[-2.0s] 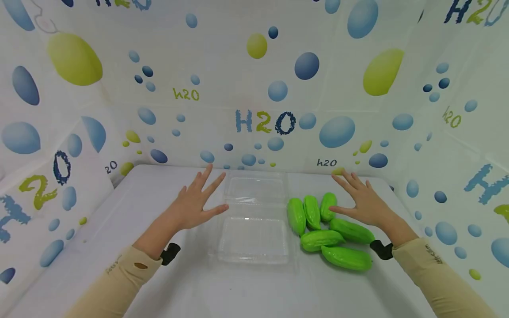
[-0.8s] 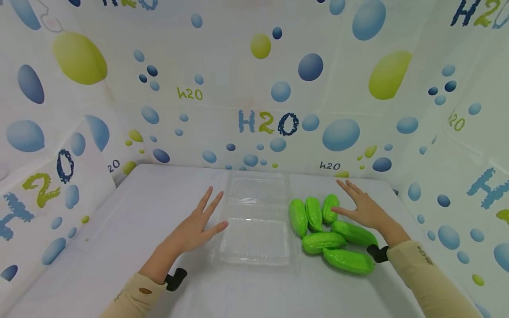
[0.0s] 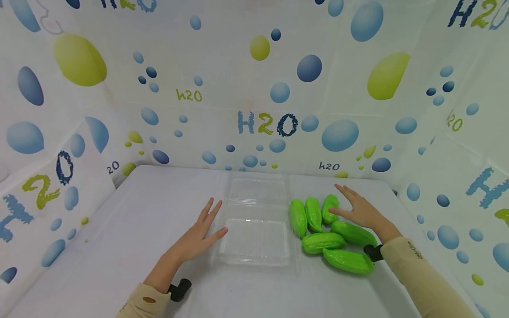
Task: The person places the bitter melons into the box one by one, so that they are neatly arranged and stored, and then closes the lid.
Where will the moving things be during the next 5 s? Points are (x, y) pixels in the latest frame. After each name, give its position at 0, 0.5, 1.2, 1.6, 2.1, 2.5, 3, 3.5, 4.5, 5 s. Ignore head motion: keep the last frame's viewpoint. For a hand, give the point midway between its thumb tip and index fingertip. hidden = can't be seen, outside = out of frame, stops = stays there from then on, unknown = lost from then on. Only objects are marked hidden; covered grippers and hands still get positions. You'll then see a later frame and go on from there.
green bitter melon: (330, 208) (330, 208) (330, 208) (330, 208) (330, 208) (330, 210) (330, 210) (332, 207) (334, 197) (334, 196)
left hand: (217, 214) (220, 218) (222, 220) (224, 223) stops
right hand: (327, 198) (325, 200) (322, 205) (320, 206) (320, 208) (320, 210) (320, 210) (323, 206) (326, 197) (325, 196)

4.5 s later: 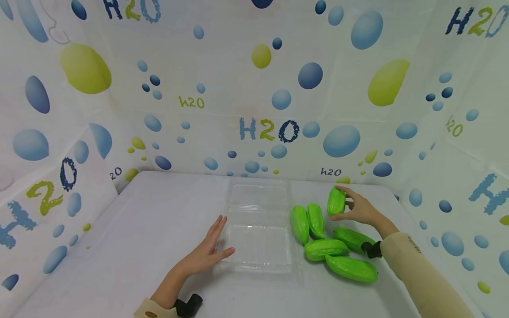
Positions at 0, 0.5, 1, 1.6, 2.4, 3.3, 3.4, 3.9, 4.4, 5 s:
green bitter melon: (336, 202) (336, 201) (329, 200) (318, 200) (306, 204) (294, 209) (292, 210) (287, 214) (282, 218) (273, 227)
right hand: (328, 202) (327, 201) (320, 201) (309, 202) (297, 205) (285, 211) (284, 211) (278, 215) (273, 220) (264, 229)

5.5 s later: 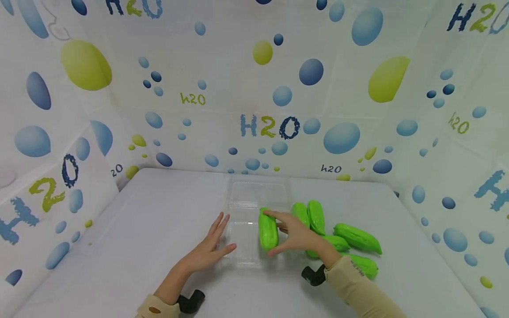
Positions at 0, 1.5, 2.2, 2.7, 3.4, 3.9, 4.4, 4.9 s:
green bitter melon: (268, 231) (252, 235) (241, 236) (236, 235) stops
right hand: (259, 232) (241, 235) (231, 234) (226, 235) (226, 235) (229, 232) (237, 226) (247, 217)

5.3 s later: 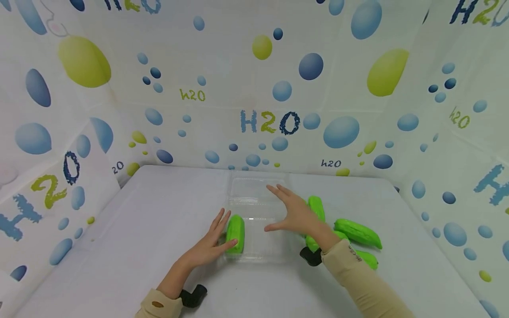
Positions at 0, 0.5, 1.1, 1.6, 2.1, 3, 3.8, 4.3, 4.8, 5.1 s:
right hand: (260, 207) (275, 199) unknown

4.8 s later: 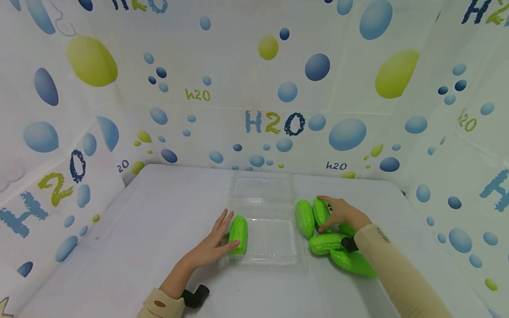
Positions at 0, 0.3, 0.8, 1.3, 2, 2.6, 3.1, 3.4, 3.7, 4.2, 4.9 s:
green bitter melon: (321, 213) (323, 211) (326, 208) (326, 202) (313, 202) (303, 203) (292, 208) (286, 212) (281, 216) (276, 221) (269, 226)
right hand: (311, 213) (313, 211) (317, 207) (317, 202) (304, 201) (293, 202) (284, 207) (278, 211) (273, 214) (268, 219) (260, 224)

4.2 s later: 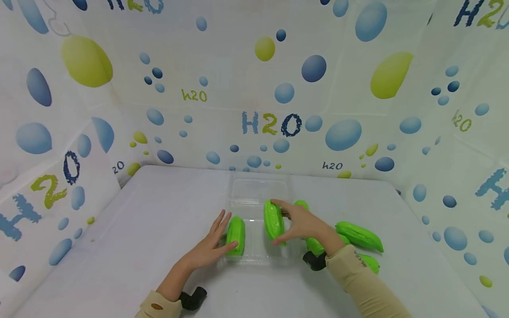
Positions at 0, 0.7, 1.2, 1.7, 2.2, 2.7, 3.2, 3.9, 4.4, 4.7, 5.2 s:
green bitter melon: (274, 222) (266, 228) (260, 231) (255, 234) (251, 234) stops
right hand: (266, 220) (257, 225) (251, 228) (246, 231) (242, 233) (240, 232) (244, 228) (253, 223) (265, 216) (274, 214) (291, 212)

